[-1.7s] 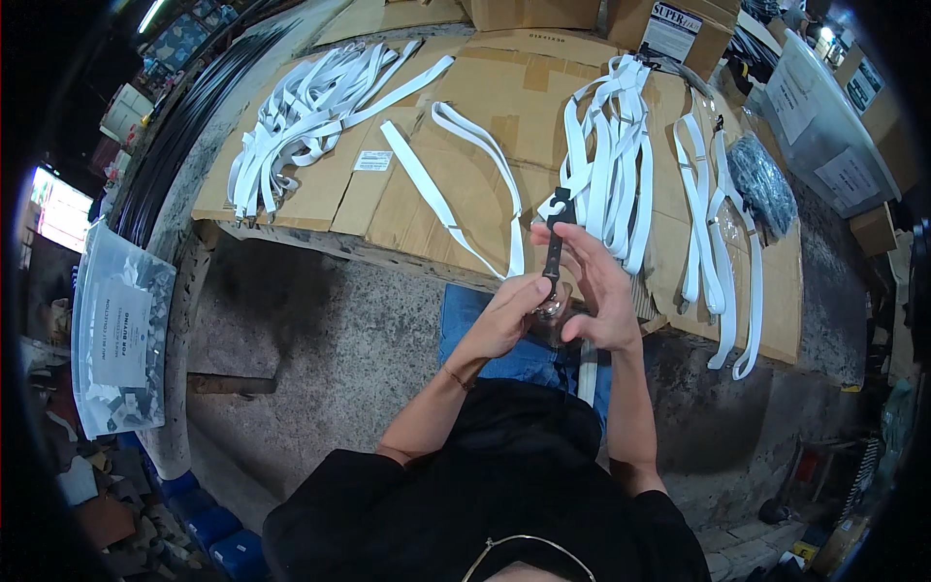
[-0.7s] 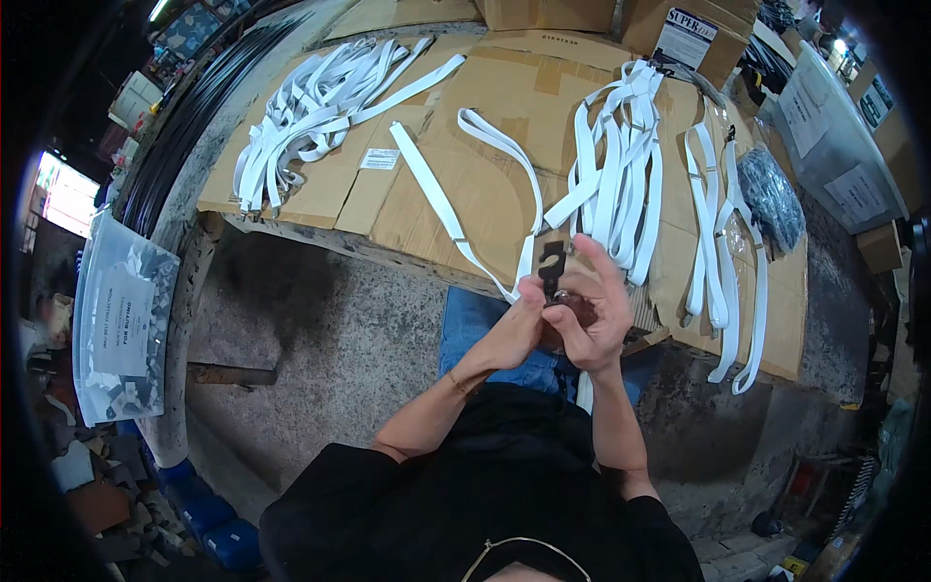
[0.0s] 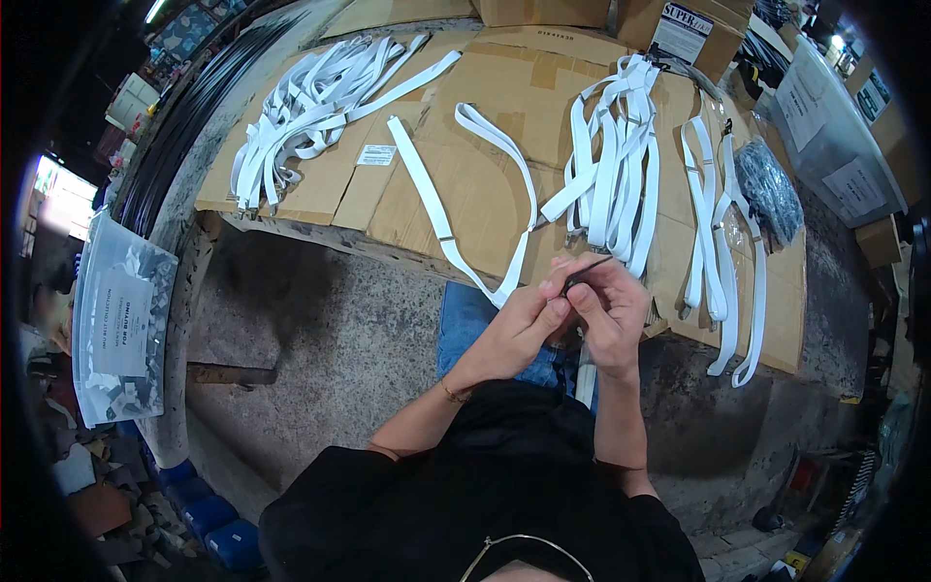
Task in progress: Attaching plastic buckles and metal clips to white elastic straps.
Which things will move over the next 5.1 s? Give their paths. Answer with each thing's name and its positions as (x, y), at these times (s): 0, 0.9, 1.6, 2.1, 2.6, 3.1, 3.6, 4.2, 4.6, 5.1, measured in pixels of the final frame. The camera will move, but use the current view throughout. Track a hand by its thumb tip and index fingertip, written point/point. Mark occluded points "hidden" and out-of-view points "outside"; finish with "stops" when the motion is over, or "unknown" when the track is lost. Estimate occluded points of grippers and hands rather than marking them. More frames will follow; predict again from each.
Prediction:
white elastic suspenders: (521, 250) (523, 245) (504, 296) (504, 285) (505, 290) (512, 280) (513, 274) stops
black plastic hanger tab: (582, 274) (602, 267) (612, 261) (606, 257) (601, 257) (614, 270) (619, 261) (611, 258) (610, 264) (607, 265)
left hand: (567, 297)/(584, 279) (562, 287)/(576, 266) (575, 283)/(582, 260) (574, 276)/(575, 255) (573, 276)/(574, 253) (582, 288)/(581, 271) (595, 279)/(597, 262) (595, 288)/(597, 267) stops
right hand: (573, 286)/(566, 268) (583, 275)/(580, 265) (585, 275)/(587, 256) (588, 266)/(586, 256) (585, 267)/(581, 259) (600, 282)/(593, 270) (605, 279)/(606, 269) (609, 280)/(609, 272) (609, 286)/(609, 275) (610, 286)/(611, 280)

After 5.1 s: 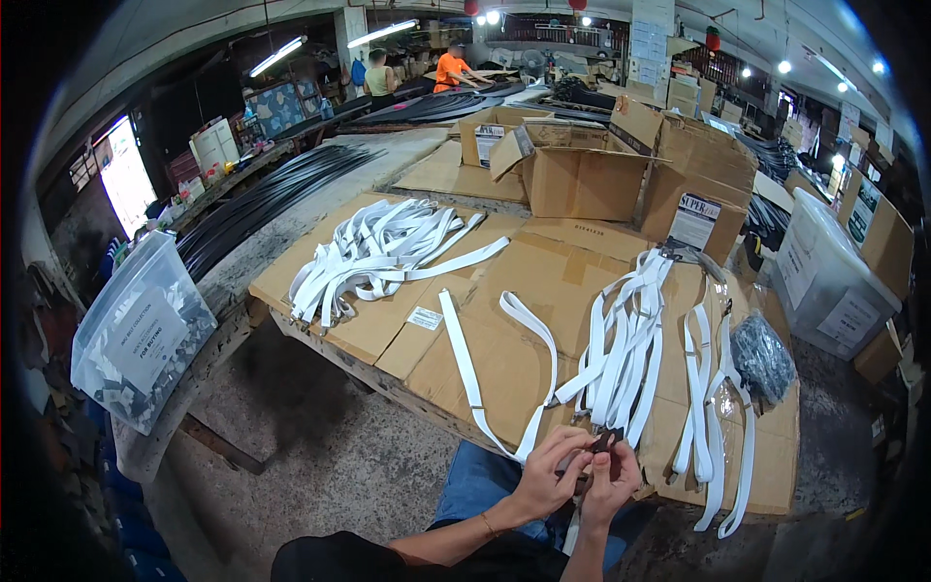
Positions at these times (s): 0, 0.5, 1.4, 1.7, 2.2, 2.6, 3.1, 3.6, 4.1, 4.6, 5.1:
white elastic suspenders: (527, 442) (522, 430) (557, 294) (561, 205) (694, 274) (694, 282) (594, 297) stops
black plastic hanger tab: (605, 439) (598, 427) (651, 87) (695, 4) (772, 107) (755, 156) (636, 246) stops
left hand: (586, 455)/(589, 441) (581, 456)/(584, 460) (519, 399)/(531, 366) (492, 423)/(505, 382) (524, 498)/(537, 487) (572, 482)/(605, 492) (544, 497)/(553, 498) (653, 531)/(654, 527) outside (549, 542)/(539, 536) (448, 404)/(453, 399)
right hand: (602, 451)/(603, 447) (608, 434)/(604, 428) (640, 87)/(630, 105) (695, 4)/(681, 16) (773, 107)/(772, 120) (753, 169)/(757, 173) (742, 375)/(741, 368) (763, 461)/(767, 463) (763, 463)/(764, 465) (769, 460)/(770, 461) (778, 471)/(778, 469)

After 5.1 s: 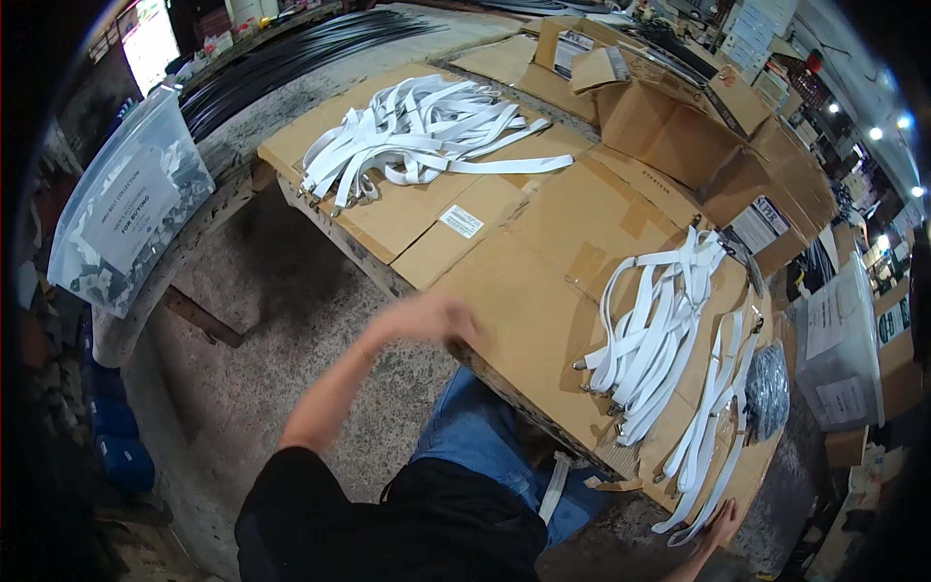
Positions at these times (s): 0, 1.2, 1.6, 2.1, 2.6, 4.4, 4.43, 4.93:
white elastic suspenders: hidden (339, 155) (371, 98) (578, 158) (558, 307) (544, 316) stops
left hand: (466, 333)/(471, 326) (333, 184)/(316, 177) (361, 71)/(366, 70) (520, 87)/(557, 65) (488, 329)/(494, 314) (553, 379)/(570, 374) (554, 380)/(570, 378) (563, 394)/(576, 396)
right hand: (732, 501)/(732, 498) (731, 505)/(725, 505) (725, 506)/(723, 502) (722, 500)/(720, 496) (740, 452)/(742, 452) (557, 420)/(564, 407) (556, 423)/(566, 408) (545, 439)/(585, 350)

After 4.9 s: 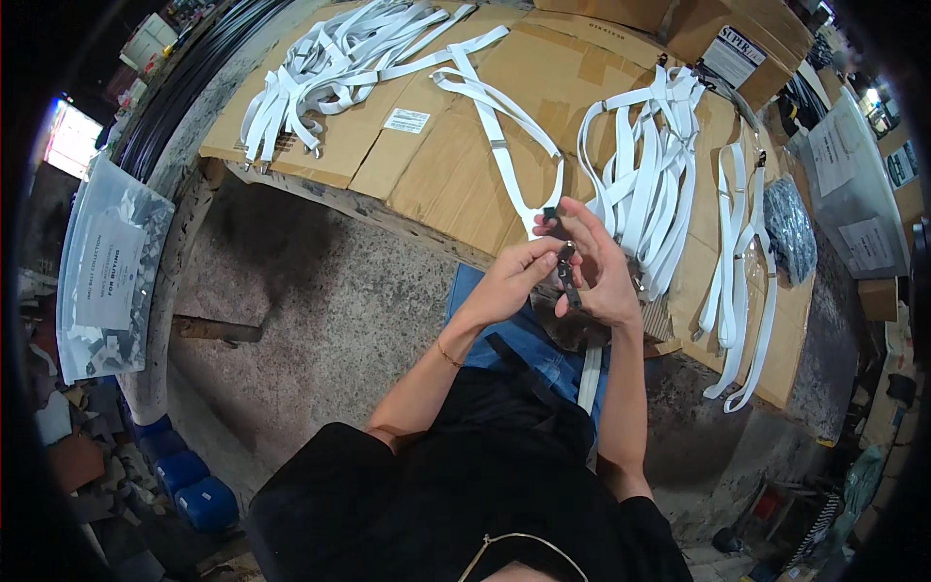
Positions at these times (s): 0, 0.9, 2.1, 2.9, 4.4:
white elastic suspenders: (512, 182) (511, 187) (510, 199) (513, 206) (513, 209)
black plastic hanger tab: (564, 266) (599, 234) (593, 242) (596, 274) (612, 286)
left hand: (558, 255)/(575, 256) (577, 269)/(580, 256) (574, 268)/(585, 280) (587, 280)/(596, 288) (598, 295)/(602, 269)
right hand: (550, 312)/(567, 201) (579, 256)/(616, 212) (583, 275)/(611, 211) (599, 271)/(613, 257) (607, 296)/(632, 285)

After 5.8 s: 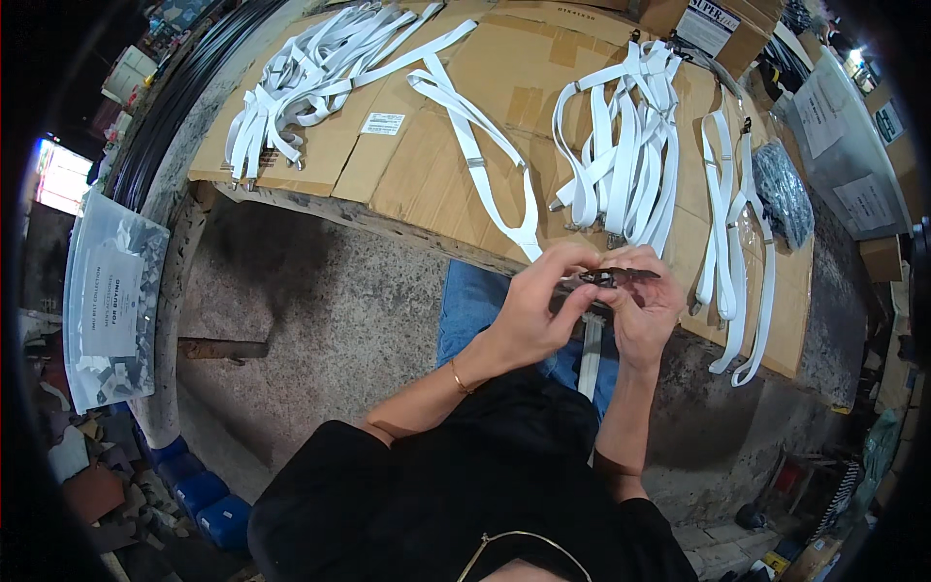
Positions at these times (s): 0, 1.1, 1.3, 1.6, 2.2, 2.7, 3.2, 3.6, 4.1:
left hand: (589, 285)/(593, 260) (591, 285)/(597, 278) (588, 292)/(598, 282) (591, 293)/(598, 291) (584, 292)/(595, 276) (588, 299)/(601, 281) (589, 294)/(593, 274) (587, 285)/(597, 259) (582, 280)/(601, 251)
right hand: (596, 292)/(616, 264) (599, 284)/(611, 263) (592, 288)/(605, 272) (592, 288)/(608, 276) (590, 282)/(603, 271) (599, 295)/(610, 282) (602, 278)/(615, 253) (613, 272)/(637, 241) (608, 267)/(626, 243)

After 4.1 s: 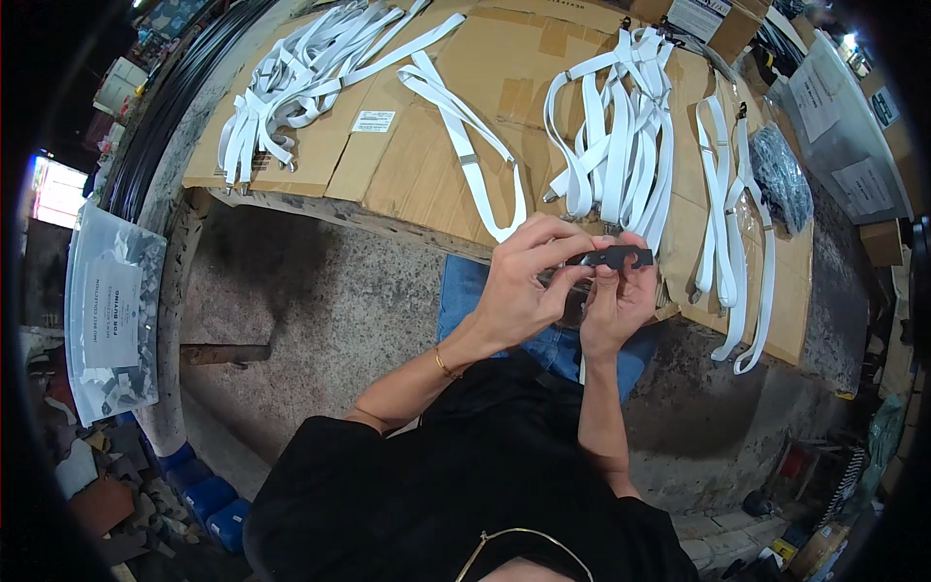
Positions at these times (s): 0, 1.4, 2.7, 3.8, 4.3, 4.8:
white elastic suspenders: (477, 192) (478, 192) (626, 85) (609, 120) stops
black plastic hanger tab: (617, 258) (647, 248) outside hidden hidden hidden
black plastic hanger tab: hidden hidden hidden (774, 225) (772, 245) (780, 266)
left hand: (578, 272)/(596, 243) (576, 283)/(586, 245) (559, 177)/(536, 152) (458, 260)/(449, 209) (397, 223)/(394, 214) (299, 181)/(299, 188)
right hand: (604, 259)/(622, 234) (624, 252)/(642, 240) outside (776, 224)/(781, 223) (774, 271)/(780, 265) (797, 300)/(793, 295)

